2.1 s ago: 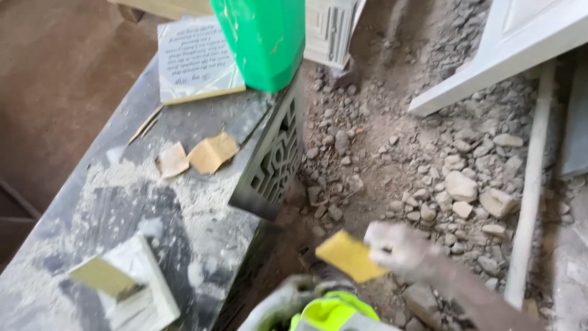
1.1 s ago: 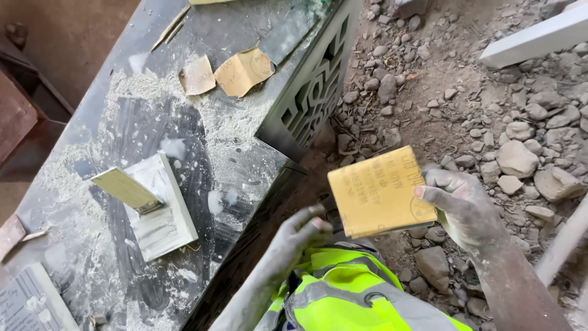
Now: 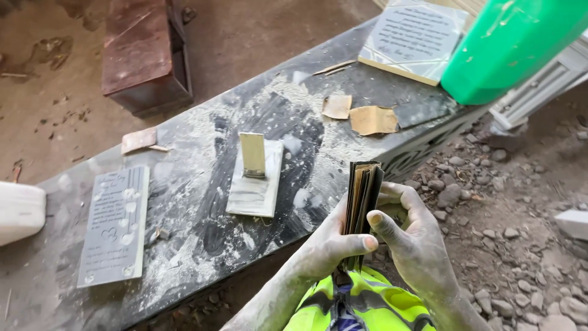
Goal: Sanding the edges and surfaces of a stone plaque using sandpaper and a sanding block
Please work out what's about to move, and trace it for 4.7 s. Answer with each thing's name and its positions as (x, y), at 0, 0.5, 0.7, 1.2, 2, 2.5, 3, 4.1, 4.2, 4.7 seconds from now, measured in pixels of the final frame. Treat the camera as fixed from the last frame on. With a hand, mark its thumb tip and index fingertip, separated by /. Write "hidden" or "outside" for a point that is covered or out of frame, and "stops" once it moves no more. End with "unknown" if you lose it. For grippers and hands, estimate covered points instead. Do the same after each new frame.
folded stack of yellow and black sandpaper: (362, 210) (348, 195) (350, 199) (337, 205) (322, 223) (332, 259) (314, 266) (307, 272) (303, 275) (320, 262)
left hand: (372, 238)/(384, 186) (276, 207)/(307, 177) (284, 220)/(301, 190) (286, 222)/(294, 190) (296, 229)/(307, 209) (285, 266)/(304, 230) (259, 259)/(273, 237) (244, 278)/(254, 256) (241, 281)/(252, 260) (278, 305)/(273, 266)
right hand: (375, 214)/(374, 188) (423, 168)/(423, 149) (422, 173)/(413, 156) (394, 168)/(396, 155) (340, 204)/(326, 184) (340, 222)/(341, 221) (326, 224)/(335, 224) (361, 215)/(327, 218) (356, 234)/(329, 235) (371, 242)/(384, 240)

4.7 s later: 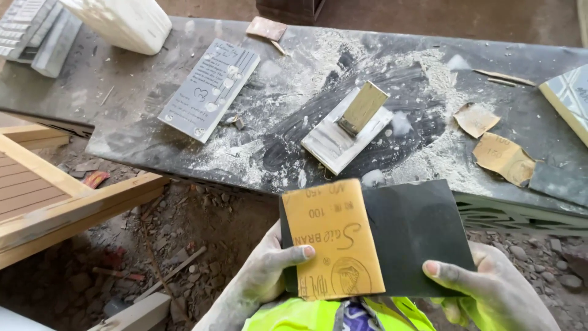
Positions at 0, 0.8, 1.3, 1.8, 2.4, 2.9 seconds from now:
folded stack of yellow and black sandpaper: (358, 241) (315, 188) (240, 161) (87, 60) (79, 83) (79, 83)
single sandpaper sheet: hidden (397, 167) (254, 115) (172, 35) (180, 110) (181, 125)
left hand: (312, 249)/(318, 214) (298, 203)/(302, 185) (209, 170)/(217, 148) (69, 65)/(75, 56) (138, 59)/(159, 75) (174, 58)/(157, 79)
right hand: (423, 262)/(435, 269) (399, 228)/(430, 172) (266, 159)/(248, 161) (193, 17)/(184, 7) (198, 70)/(205, 88) (195, 72)/(201, 84)

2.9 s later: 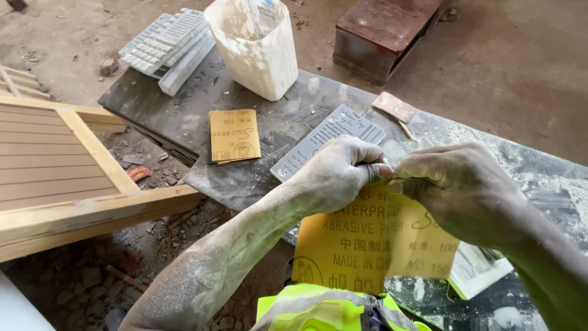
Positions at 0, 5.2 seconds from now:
left hand: (392, 169)/(372, 188) (239, 133)/(212, 129)

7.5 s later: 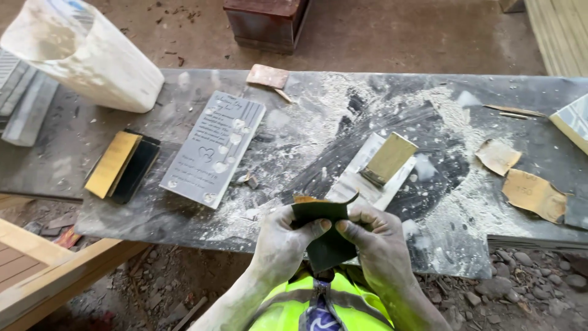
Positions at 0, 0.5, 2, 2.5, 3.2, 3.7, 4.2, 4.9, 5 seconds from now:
single sandpaper sheet: (325, 232) (384, 249) hidden (411, 251) (433, 232) (441, 206) (409, 184) (409, 164) (402, 170)
small stone plaque with upright stand: (375, 175) (375, 175) (375, 175) (376, 174) (380, 156) (389, 163) (380, 157) (380, 147) (378, 147)
left hand: (330, 222)/(331, 209) (386, 241)/(390, 228) (412, 276)/(430, 268) (394, 161)/(396, 147) (377, 116)/(378, 115) (383, 130)/(382, 128) (376, 126)/(377, 125) (378, 127)/(375, 133) (378, 127)/(375, 135)
right hand: (338, 223)/(334, 224) (405, 229)/(406, 226) (389, 256)/(397, 221) (427, 243)/(419, 215) (440, 223)/(450, 207) (426, 209)/(451, 189) (387, 204)/(400, 178) (384, 174)/(386, 158) (383, 184)/(384, 163)

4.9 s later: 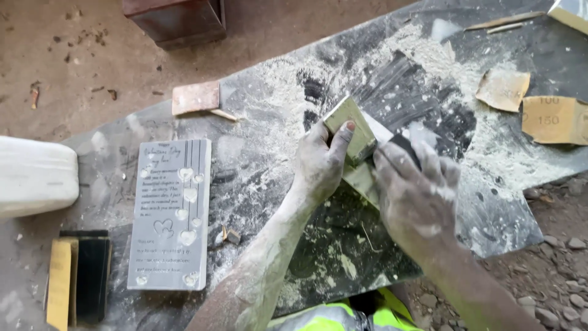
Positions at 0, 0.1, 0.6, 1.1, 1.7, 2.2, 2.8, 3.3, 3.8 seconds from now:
single sandpaper sheet: (402, 152) (395, 157) (408, 152) (364, 185) (352, 185) (374, 170) (400, 151) (371, 174) (351, 191)
small stone plaque with upright stand: (360, 147) (358, 148) (362, 158) (369, 151) (373, 149) (370, 143) (366, 153) (371, 147) (372, 153)
right hand: (376, 174)/(371, 153) (379, 181)/(371, 157) (386, 191)/(369, 164) (387, 202)/(371, 185) (379, 203)/(365, 186) (387, 213)/(373, 182) (389, 192)/(385, 172) (377, 208)/(375, 172) (371, 209)/(363, 179)

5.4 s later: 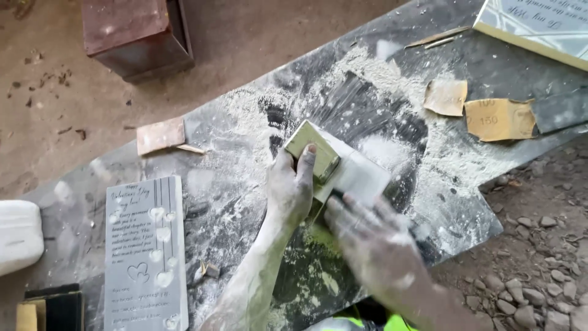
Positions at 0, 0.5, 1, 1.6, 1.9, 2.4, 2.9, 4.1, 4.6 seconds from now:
single sandpaper sheet: (326, 207) (461, 161) (407, 189) (370, 181) (328, 209) (389, 176) (327, 226) (343, 199) (392, 160)
small stone plaque with upright stand: (333, 167) (336, 181) (338, 179) (334, 176) (340, 168) (338, 172) (337, 162) (349, 151) (347, 158)
left hand: (311, 147)/(314, 158) (310, 178)/(347, 147) (332, 180)/(343, 155) (341, 175)/(340, 161) (343, 170)/(341, 159) (338, 166)/(339, 155) (338, 163)/(338, 153) (334, 163)/(340, 154) (333, 168)/(339, 156)
right hand: (354, 226)/(337, 205) (490, 154)/(472, 139) (418, 181)/(428, 178) (366, 208)/(344, 199) (355, 217)/(332, 209) (365, 219)/(355, 205) (333, 243)/(310, 227) (350, 224)/(331, 206) (403, 202)/(384, 185)

